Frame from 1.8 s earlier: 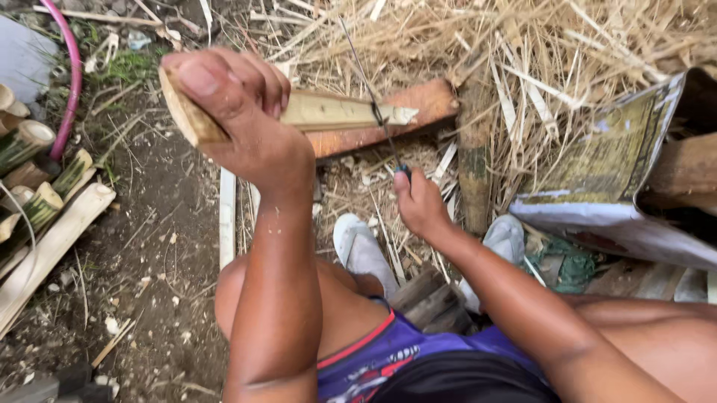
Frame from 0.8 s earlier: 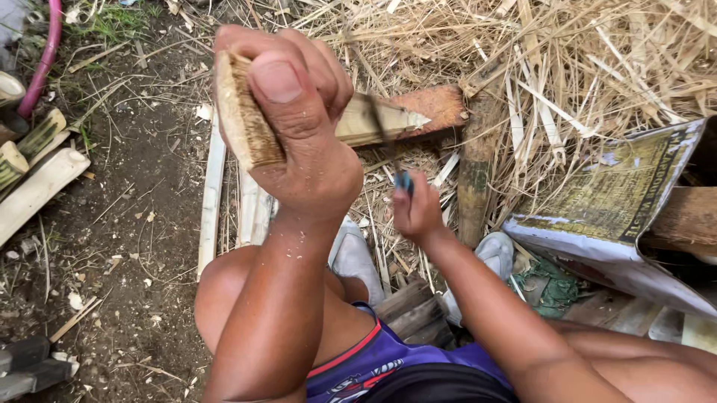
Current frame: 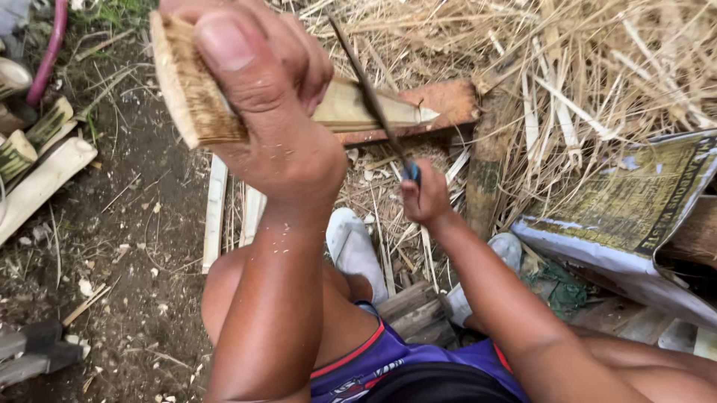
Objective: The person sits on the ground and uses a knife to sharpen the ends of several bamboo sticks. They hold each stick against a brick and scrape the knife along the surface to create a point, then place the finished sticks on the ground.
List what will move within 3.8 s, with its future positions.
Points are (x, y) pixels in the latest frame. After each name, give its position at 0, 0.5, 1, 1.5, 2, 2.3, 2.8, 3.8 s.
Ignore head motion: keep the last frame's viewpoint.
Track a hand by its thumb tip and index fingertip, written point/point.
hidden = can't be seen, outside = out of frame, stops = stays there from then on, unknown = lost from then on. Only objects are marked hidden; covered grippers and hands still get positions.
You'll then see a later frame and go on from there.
knife with black and blue handle: (381, 116) (427, 117) (434, 140) (385, 141) (425, 131) (421, 135) (419, 125) (410, 120)
split bamboo stick with brown back: (330, 106) (313, 101) (286, 113) (309, 102) (298, 104) (279, 101) (295, 129) (264, 114)
left hand: (222, 54)/(263, 67) (192, 63)/(239, 87) (141, 62)/(198, 63) (192, 57)/(251, 42) (172, 54)/(235, 38) (158, 57)/(236, 49) (203, 92)/(274, 73) (182, 78)/(227, 46)
right hand: (411, 165)/(415, 169) (427, 150)/(431, 156) (439, 174)/(440, 185) (409, 195)/(409, 197) (421, 169)/(420, 182) (424, 181)/(427, 187) (419, 179)/(420, 190) (427, 182)/(428, 193)

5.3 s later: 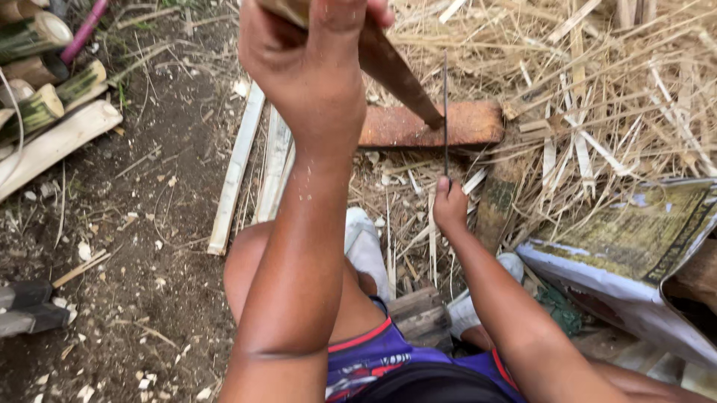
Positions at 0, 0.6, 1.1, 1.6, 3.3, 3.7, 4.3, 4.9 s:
knife with black and blue handle: (446, 134) (440, 137) (434, 137) (405, 137) (436, 159) (419, 148) (384, 151) (421, 167)
split bamboo stick with brown back: (381, 62) (387, 67) (374, 64) (345, 63) (417, 126) (339, 146) (261, 166) (396, 230)
left hand: (341, 4)/(336, 11) (360, 7)/(380, 26) (333, 7)/(354, 16) (344, 27)/(343, 20) (412, 17)/(405, 13) (267, 114)/(263, 122) (311, 183)/(308, 185) (283, 221)/(268, 205)
right hand: (443, 179)/(445, 186) (428, 163)/(430, 175) (423, 173)/(426, 179) (417, 177)/(416, 184) (437, 194)/(435, 209) (429, 202)/(431, 209) (417, 231)/(416, 230) (429, 228)/(435, 235)

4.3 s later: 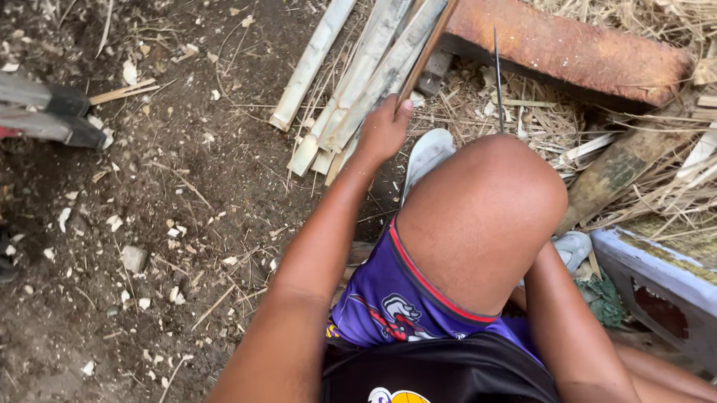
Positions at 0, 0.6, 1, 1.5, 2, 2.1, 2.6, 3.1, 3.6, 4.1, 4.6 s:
knife with black and blue handle: (499, 95) (531, 130) (538, 144) (543, 144) (577, 149) (600, 132) outside (671, 97) (600, 90) (625, 77) (673, 79)
split bamboo stick with brown back: (426, 54) (583, 206) stops
split bamboo stick with knobby end: (387, 73) (387, 73) (417, 72) (451, 37) outside outside outside outside outside outside hidden
left hand: (410, 104)/(402, 105) (357, 136)/(347, 112) (347, 155)/(334, 137) outside outside outside unknown
right hand: (496, 198)/(491, 196) (508, 199)/(508, 208) (522, 188)/(514, 202) (527, 188)/(521, 200) (543, 198)/(557, 193) (553, 197)/(569, 189) (624, 217)/(621, 208) (598, 189)/(601, 190) (558, 156)/(561, 155) (576, 198)/(585, 189) (598, 186)/(596, 180)

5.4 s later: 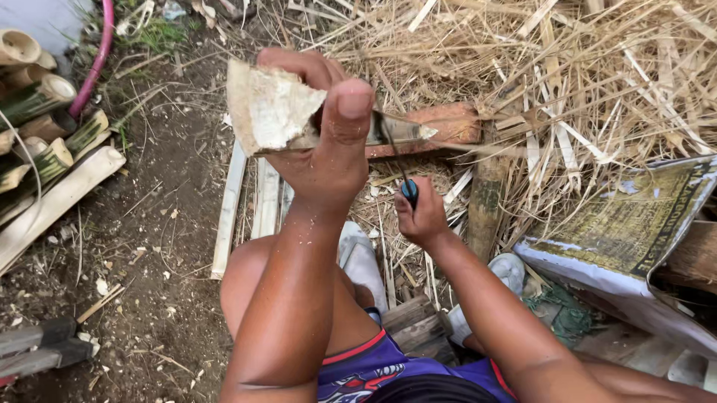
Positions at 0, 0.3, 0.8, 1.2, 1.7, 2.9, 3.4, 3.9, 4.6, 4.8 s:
knife with black and blue handle: (392, 146) (411, 144) (417, 161) (441, 170) (408, 177) (430, 166) (405, 136) (439, 169) (420, 149) (423, 144)
split bamboo stick with knobby end: (336, 125) (338, 137) (340, 136) (327, 116) (317, 160) (297, 168) (313, 178) (303, 172) (298, 171) (303, 166)
left hand: (359, 105)/(325, 80) (304, 85)/(298, 103) (311, 91)/(303, 100) (257, 81)/(227, 31) (225, 120)/(225, 84) (156, 139)/(198, 98) (194, 147)/(281, 125) (161, 153)/(245, 109) (243, 175)/(286, 122) (238, 164)/(283, 123)
right hand: (403, 194)/(412, 189) (411, 187)/(421, 187) (420, 186)/(429, 185) (439, 206)/(453, 206) (411, 200)/(420, 194) (425, 198)/(434, 204) (410, 212)/(419, 213) (437, 203)/(447, 209) (423, 196)/(432, 199) (427, 196)/(439, 198)

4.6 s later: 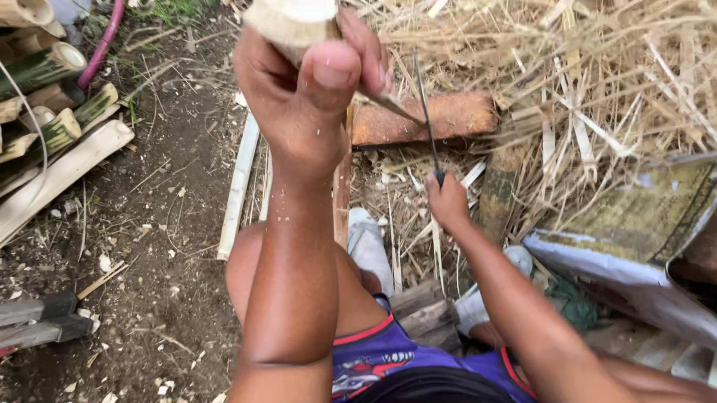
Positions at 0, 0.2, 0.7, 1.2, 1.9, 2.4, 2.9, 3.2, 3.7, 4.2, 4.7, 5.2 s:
knife with black and blue handle: (429, 129) (432, 124) (414, 102) (441, 147) (439, 131) (395, 124) (432, 133) (436, 143) (446, 145) (480, 159) (459, 146) (460, 150)
split bamboo stick with knobby end: (364, 90) (367, 88) (377, 81) (335, 79) (313, 81) (289, 77) (283, 100) (289, 100) (310, 55) outside (346, 25) (398, 104)
left hand: (326, 74)/(349, 44) (316, 67)/(344, 47) (340, 27)/(320, 16) (319, 24)/(306, 17) (381, 75)/(378, 71) (353, 74)/(356, 76) (348, 83)/(352, 87) (350, 87)/(354, 92) (378, 79)/(366, 72) (418, 48)/(399, 44) (395, 47)/(398, 36) (333, 35)/(351, 41)
right hand: (428, 175)/(437, 180) (432, 176)/(442, 179) (407, 176)/(416, 179) (439, 179)/(448, 185) (426, 168)/(436, 170) (413, 177)/(423, 174) (416, 171)/(426, 173) (419, 181)/(429, 184) (444, 184)/(452, 191) (460, 202)/(464, 211) (455, 207)/(469, 198) (453, 208)/(466, 195)

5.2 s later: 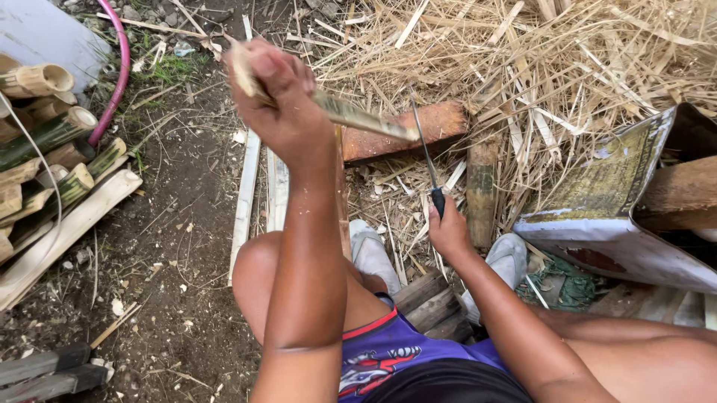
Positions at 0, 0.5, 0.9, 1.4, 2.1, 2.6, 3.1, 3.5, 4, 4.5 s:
knife with black and blue handle: (426, 154) (391, 139) (399, 137) (391, 146) (400, 137) (389, 147) (390, 136) (389, 136) (393, 126) (427, 157)
split bamboo stick with knobby end: (330, 109) (334, 109) (315, 103) (293, 106) (283, 84) (284, 97) (308, 102) (304, 115) (300, 100) (288, 85)
left hand: (269, 67)/(288, 71) (284, 80)/(294, 84) (308, 81)/(312, 93) (297, 79)/(307, 95) (306, 63)/(316, 80) (311, 68)/(323, 86) (333, 86)/(338, 94) (325, 84)/(333, 97) (318, 73)/(327, 82) (278, 61)/(277, 58)
right hand: (430, 206)/(441, 193) (396, 184)/(408, 174) (403, 186)/(414, 183) (398, 188)/(408, 179) (400, 179)/(411, 175) (403, 192)/(413, 190) (403, 190)/(413, 189) (394, 186)/(405, 181) (400, 180)/(410, 179) (431, 202)/(441, 204)

